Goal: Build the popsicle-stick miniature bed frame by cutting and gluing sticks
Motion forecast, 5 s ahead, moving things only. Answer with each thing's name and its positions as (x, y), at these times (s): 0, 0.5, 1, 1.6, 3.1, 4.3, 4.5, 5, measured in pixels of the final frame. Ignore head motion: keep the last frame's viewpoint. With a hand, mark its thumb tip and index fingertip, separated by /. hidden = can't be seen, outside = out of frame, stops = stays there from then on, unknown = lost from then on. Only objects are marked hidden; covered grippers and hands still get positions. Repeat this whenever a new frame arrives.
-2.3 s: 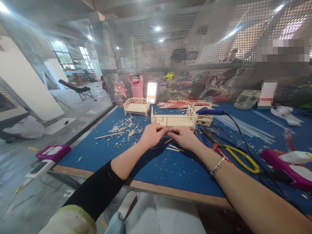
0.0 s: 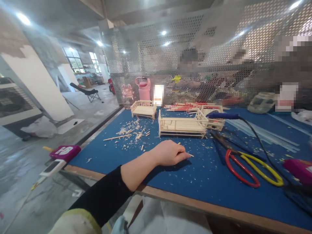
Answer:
scissors with red and yellow handles: (241, 161) (241, 161) (241, 161) (237, 164) hidden (203, 150) (203, 152) (220, 150)
small wooden stick piece: hidden hidden hidden hidden (199, 151) (188, 131) (186, 131) (160, 113)
left hand: (190, 156)/(179, 160) (184, 154)/(181, 160) (186, 154)/(188, 155) (187, 152)/(177, 154) (199, 151)/(196, 167) (188, 132)/(186, 141) (187, 132)/(184, 140) (166, 117)/(164, 129)

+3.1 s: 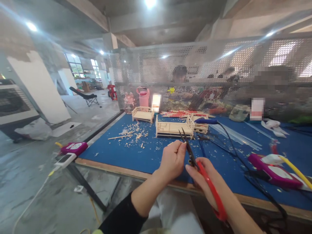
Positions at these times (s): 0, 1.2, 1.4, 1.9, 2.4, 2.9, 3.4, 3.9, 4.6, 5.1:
scissors with red and yellow handles: (202, 174) (187, 140) (187, 142) (196, 140) (190, 150) stops
blue-handled cutting pliers: (212, 141) (212, 141) (212, 141) (212, 141) (212, 141) (205, 135) (191, 116) (192, 118) (182, 125) (177, 129)
small wooden stick piece: (185, 144) (179, 131) (178, 131) (158, 116) (167, 125) (179, 136) (192, 148) (192, 150) (173, 125) (174, 123)
left hand: (185, 143)/(183, 155) (179, 132)/(177, 139) (178, 132)/(176, 138) (162, 120)/(161, 129) (172, 127)/(169, 134) (179, 132)/(179, 129) (193, 148)/(194, 151) (196, 148)/(195, 153) (174, 124)/(173, 123) (175, 124)/(175, 121)
right hand: (186, 165)/(191, 170) (186, 150)/(187, 148) (186, 150)/(187, 148) (188, 146)/(197, 152) (198, 145)/(206, 148) (203, 142)/(208, 137) (189, 123)/(203, 117) (195, 142)/(183, 131) (179, 142)/(176, 136) (178, 149)/(172, 143)

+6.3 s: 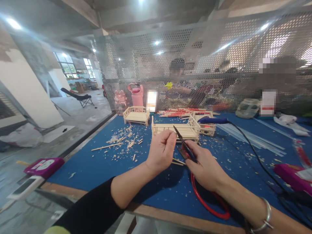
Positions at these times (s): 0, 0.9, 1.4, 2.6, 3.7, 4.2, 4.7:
blue-handled cutting pliers: (184, 145) (193, 136) (222, 142) (231, 149) stops
small wooden stick piece: (175, 135) hidden hidden (181, 145) (188, 159) (182, 150) (176, 144)
left hand: (174, 133)/(174, 145) (163, 123)/(165, 132) (169, 136)/(170, 140) (185, 148)/(180, 154) (190, 159)/(183, 162) (174, 167)/(174, 159) (176, 146)/(173, 153)
right hand: (188, 159)/(181, 154) (191, 154)/(182, 134) (212, 149)/(218, 143) (180, 148)/(182, 154) (187, 154)/(188, 162) (183, 150)/(184, 150) (176, 147)/(177, 149)

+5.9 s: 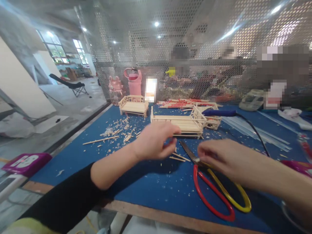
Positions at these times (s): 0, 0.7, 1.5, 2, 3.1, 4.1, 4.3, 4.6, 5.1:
scissors with red and yellow handles: (210, 177) (223, 167) (217, 174) stops
left hand: (174, 141)/(180, 136) (154, 109)/(159, 109) (153, 128)/(160, 109) (167, 131)/(165, 130) (166, 127)/(162, 128) (167, 129)/(163, 130) (150, 115)/(152, 113) (141, 111)/(141, 108) (145, 114)/(145, 111)
right hand: (198, 156)/(205, 166) (221, 161)/(219, 166) (170, 129)/(170, 132) (171, 127)/(171, 133) (169, 128)/(168, 128) stops

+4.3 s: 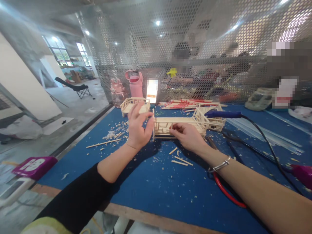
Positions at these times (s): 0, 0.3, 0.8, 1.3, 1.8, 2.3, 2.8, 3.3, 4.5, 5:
left hand: (152, 119)/(153, 116) (143, 115)/(143, 112) (146, 117)/(147, 114) (151, 123)/(152, 121) (168, 147)/(164, 130) (165, 134)/(166, 132) (165, 134)/(162, 136) (181, 160)/(183, 164) (189, 174)/(191, 173) (175, 164)/(174, 162)
right hand: (170, 130)/(170, 133) (170, 130)/(170, 133) (170, 130)/(170, 133) (170, 130)/(171, 133) (170, 130)/(170, 132) (170, 130)/(171, 135) (172, 129)/(170, 132) (184, 161)/(186, 168) (229, 199)/(224, 180) (226, 186)/(223, 179)

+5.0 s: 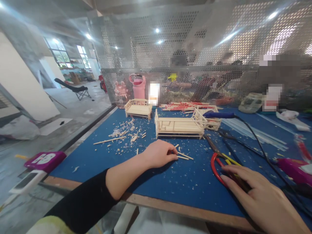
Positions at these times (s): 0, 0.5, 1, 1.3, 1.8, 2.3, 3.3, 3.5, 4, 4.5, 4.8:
long thin wooden stick: (110, 140) (110, 140) (110, 140) (119, 143) (140, 149) (174, 159) (160, 152) stops
short wooden stick: (185, 155) (185, 155) (185, 155) (185, 155) (185, 155) (185, 155) (179, 150) (186, 140) (187, 134) hidden hidden
left hand: (177, 158)/(176, 157) (174, 152)/(175, 155) (132, 126)/(131, 128) (118, 139)/(119, 139) (129, 112)/(130, 113) (159, 118)/(158, 131) (171, 116)/(172, 114) (174, 118)/(178, 116) (176, 122)/(174, 120) (162, 118)/(163, 116) (158, 108)/(159, 108)
right hand: (223, 175)/(220, 171) (219, 163)/(219, 157) (202, 130)/(208, 116) (194, 126)/(190, 119) (194, 123)/(200, 114) (189, 154)/(186, 159) (188, 150)/(187, 155) (191, 145)/(186, 144) (190, 136)/(189, 138) (194, 126)/(192, 126) (210, 117)/(209, 118)

